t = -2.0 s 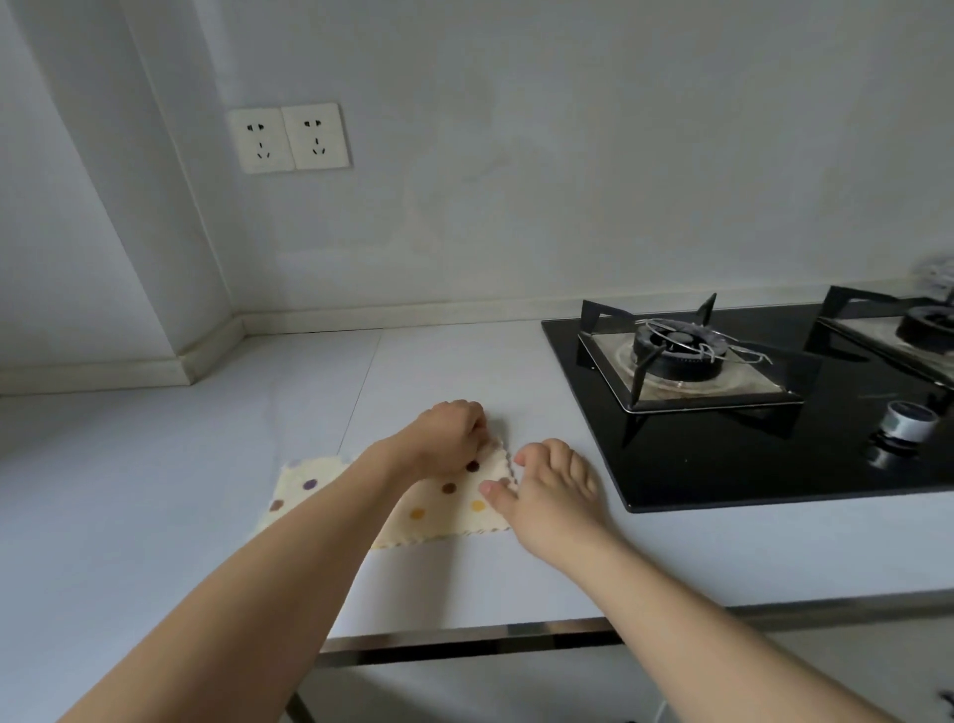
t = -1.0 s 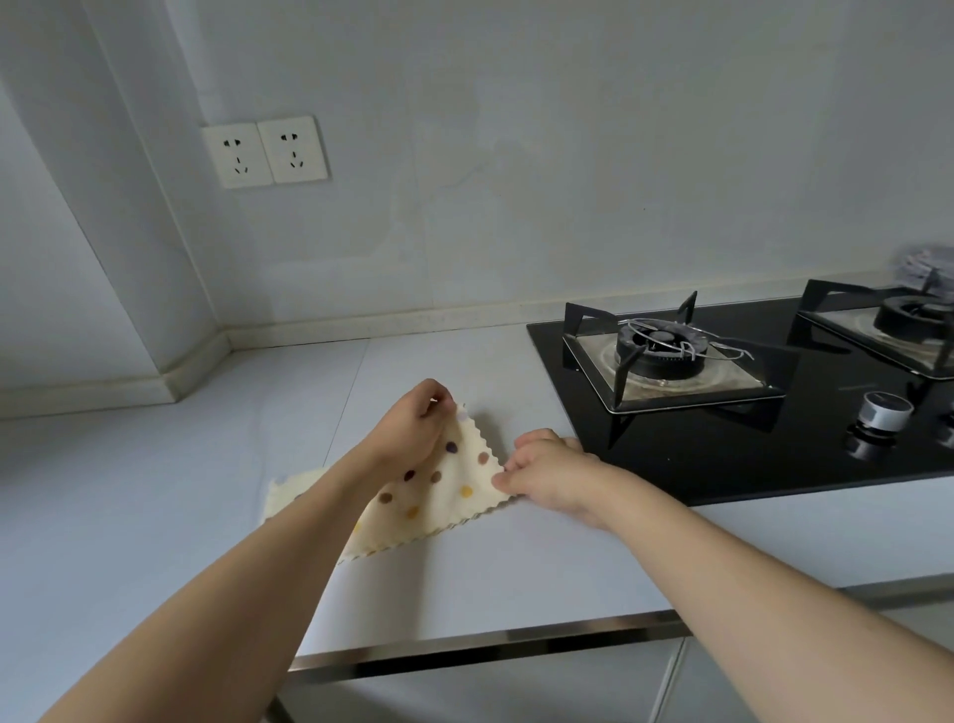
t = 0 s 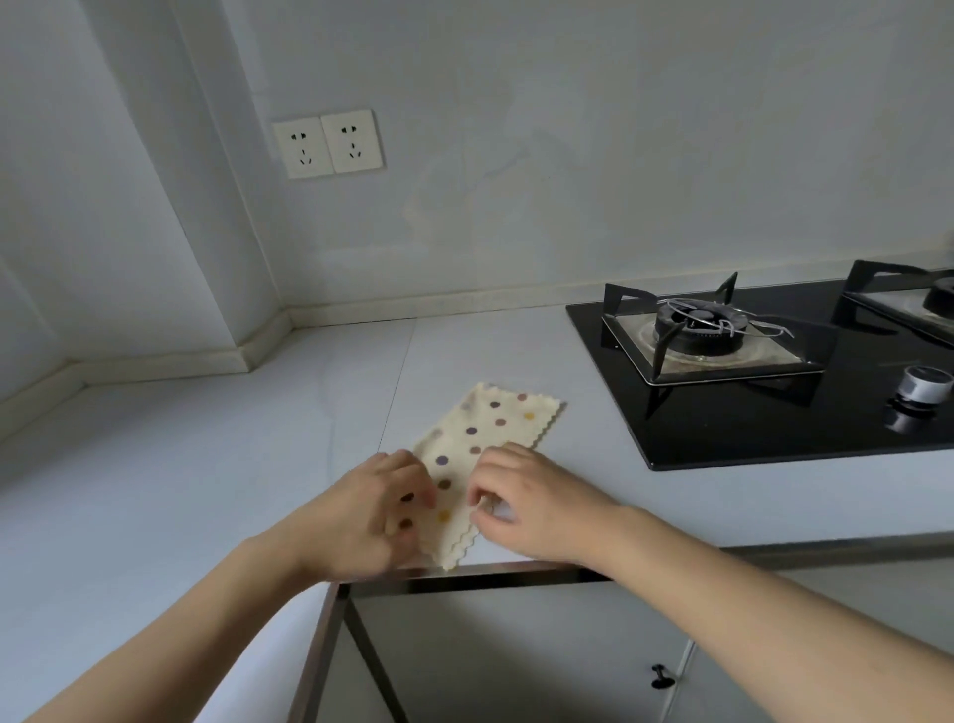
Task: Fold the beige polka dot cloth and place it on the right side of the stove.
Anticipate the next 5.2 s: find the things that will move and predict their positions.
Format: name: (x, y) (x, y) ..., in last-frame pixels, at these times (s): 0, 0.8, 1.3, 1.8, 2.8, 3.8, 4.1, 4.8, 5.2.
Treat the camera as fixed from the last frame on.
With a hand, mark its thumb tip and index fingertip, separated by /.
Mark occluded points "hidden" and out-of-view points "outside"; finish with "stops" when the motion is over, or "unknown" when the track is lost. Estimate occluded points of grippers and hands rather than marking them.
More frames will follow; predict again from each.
beige polka dot cloth: (462, 462) (456, 454) (474, 414) (537, 369) (478, 398) (486, 410) (482, 404) (506, 403) (505, 368)
left hand: (411, 533)/(434, 505) (404, 482)/(400, 473) (435, 272)/(433, 278) (439, 244)/(446, 252) (432, 237)/(442, 249) (486, 244)/(468, 270) (488, 247)/(470, 268) (479, 270)/(446, 282) (445, 236)/(444, 254)
right hand: (474, 505)/(473, 499) (459, 446)/(456, 457) (490, 270)/(478, 279) (543, 193)/(529, 221) (503, 270)/(498, 267) (522, 256)/(504, 269) (522, 254)/(499, 272) (533, 249)/(520, 281) (552, 178)/(533, 198)

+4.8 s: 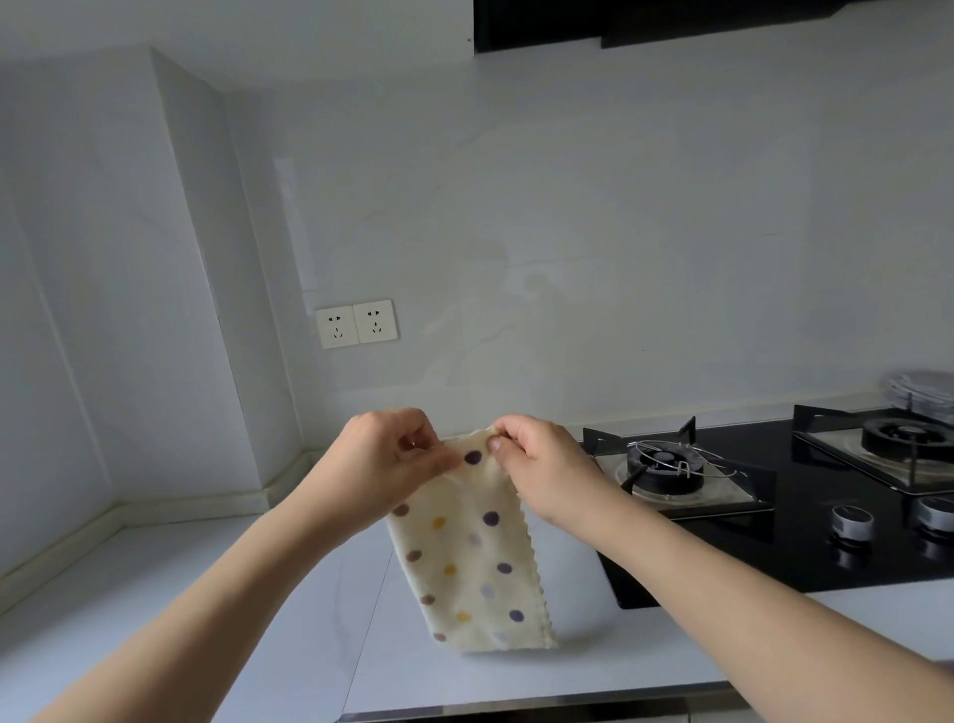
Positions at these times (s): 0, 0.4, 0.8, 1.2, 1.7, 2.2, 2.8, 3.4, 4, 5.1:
beige polka dot cloth: (474, 549) (472, 523) (483, 545) (454, 579) (455, 574) (458, 576) (456, 579) (461, 592) (461, 598) (455, 591)
left hand: (454, 453)/(432, 463) (432, 434)/(432, 441) (434, 476)/(444, 495) (432, 492)/(431, 506) (468, 646)/(457, 633) (449, 625)/(441, 636) (433, 597)/(431, 602) (410, 636)/(410, 649) (399, 634)/(426, 610) (475, 663)/(469, 667)
right hand: (493, 435)/(484, 458) (497, 398)/(488, 408) (508, 419)/(499, 428) (500, 480)/(495, 496) (476, 591)/(463, 573) (480, 607)/(466, 577) (461, 610)/(452, 602) (494, 639)/(491, 640) (507, 594)/(487, 589) (509, 581)/(515, 586)

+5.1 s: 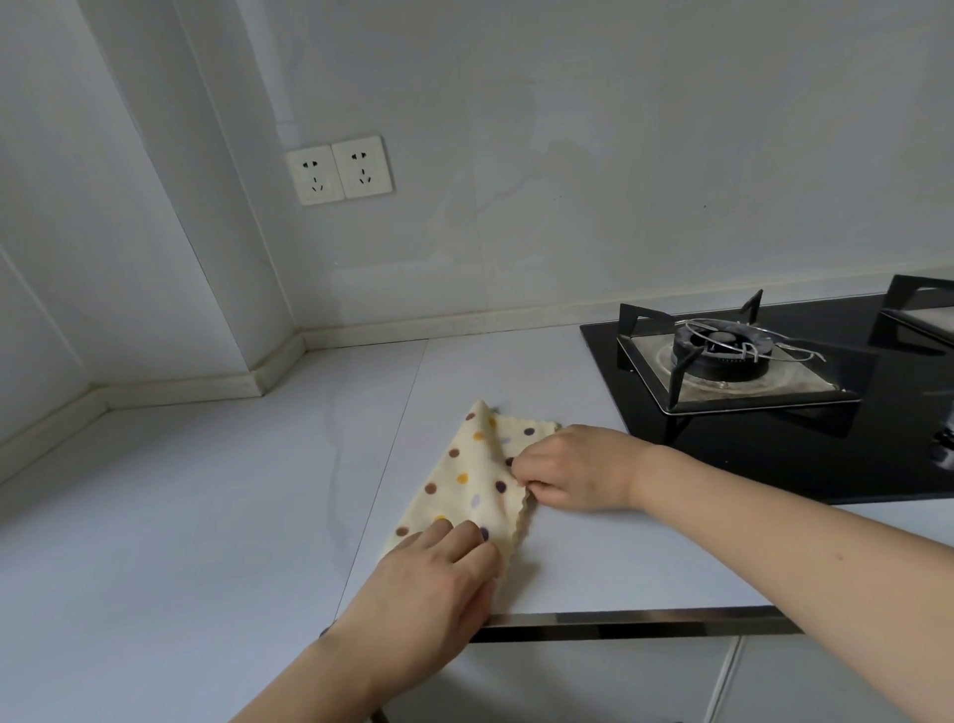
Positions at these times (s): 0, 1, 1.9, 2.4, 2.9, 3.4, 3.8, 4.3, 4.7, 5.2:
beige polka dot cloth: (465, 492) (465, 507) (480, 515) (481, 510) (476, 519) (486, 478) (501, 473) (504, 482) (526, 429) (548, 398)
left hand: (489, 574)/(482, 578) (480, 390)/(488, 382) (469, 421)/(480, 405) (438, 483)/(468, 455) (443, 650)/(448, 542) (456, 438)/(460, 450) (475, 419)/(474, 428) (476, 429)/(472, 441) (481, 376)/(488, 366) (516, 369)/(537, 394)
right hand: (531, 480)/(537, 484) (490, 457)/(527, 420) (487, 510)/(539, 426) (488, 502)/(525, 428) (480, 615)/(501, 597) (515, 429)/(510, 434) (539, 426)/(536, 427) (513, 453)/(528, 433) (554, 376)/(553, 379) (575, 324)/(583, 349)

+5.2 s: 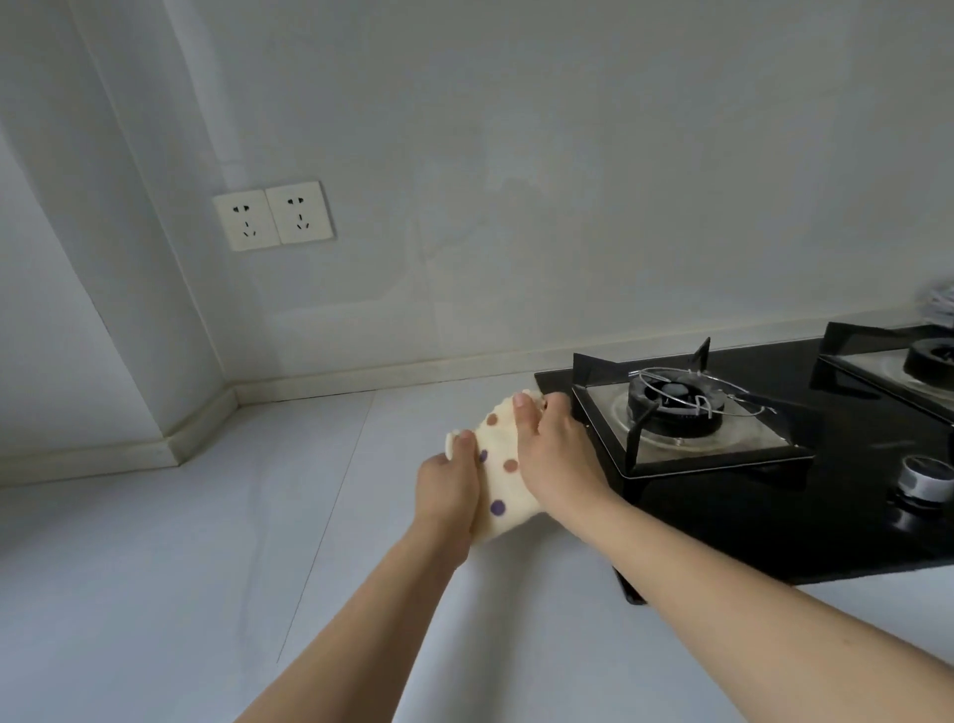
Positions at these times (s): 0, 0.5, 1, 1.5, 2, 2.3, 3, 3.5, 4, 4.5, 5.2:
beige polka dot cloth: (499, 470) (562, 282) (877, 120) outside outside outside outside outside outside outside outside
left hand: (464, 436)/(488, 463) (522, 239)/(538, 262) (806, 97)/(840, 105) outside outside outside outside outside outside outside outside
right hand: (525, 390)/(535, 413) (601, 236)/(594, 261) (911, 105)/(892, 107) outside outside outside outside outside outside outside outside

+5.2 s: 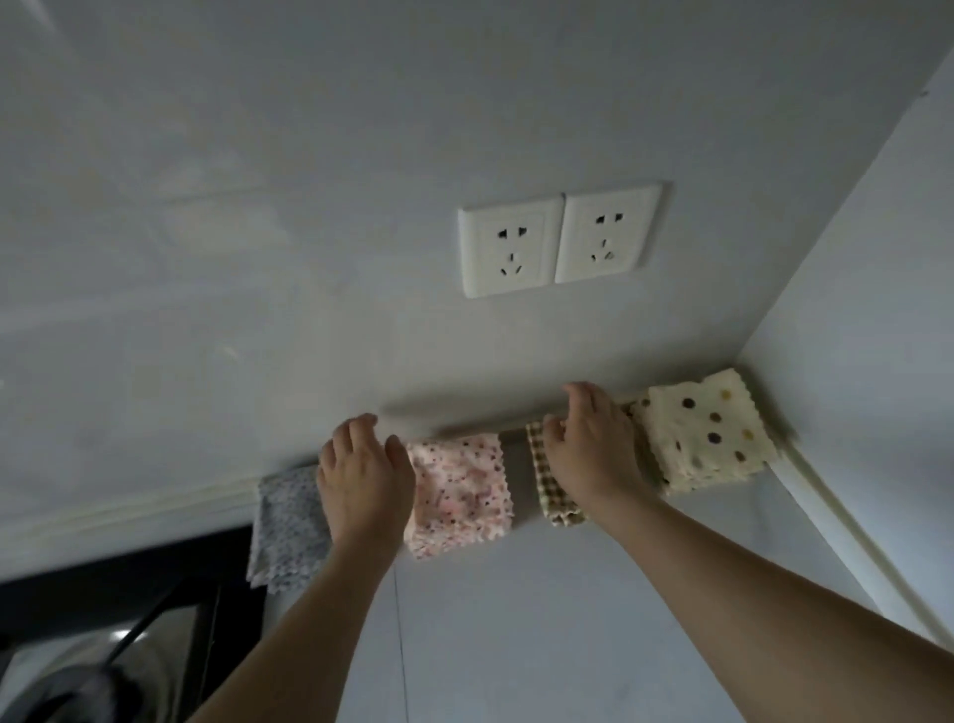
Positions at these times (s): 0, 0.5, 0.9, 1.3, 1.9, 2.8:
beige polka dot cloth: (710, 426) (710, 426) (710, 426) (710, 426) (733, 419) (663, 431)
folded gray patterned cloths: (294, 525) (329, 518) (363, 507) (389, 503) (392, 503) (400, 502)
folded pink floral cloths: (456, 492) (446, 494) (463, 492) (491, 491) stops
folded brown checkered cloths: (563, 474) (563, 474) (563, 474) (573, 467) (583, 464) (583, 464)
stack of beige polka dot cloths: (701, 470) (701, 470) (701, 470) (701, 470) (729, 458) (661, 479)
left hand: (388, 442)/(371, 419) (319, 494)/(271, 483) (359, 486)/(312, 478) (384, 482)/(338, 472) (435, 447)/(389, 429) (521, 448)/(479, 436)
right hand: (553, 416)/(570, 385) (453, 487)/(466, 438) (480, 459)/(489, 424) (564, 432)/(610, 411) (649, 382)/(686, 362) (646, 407)/(712, 403)

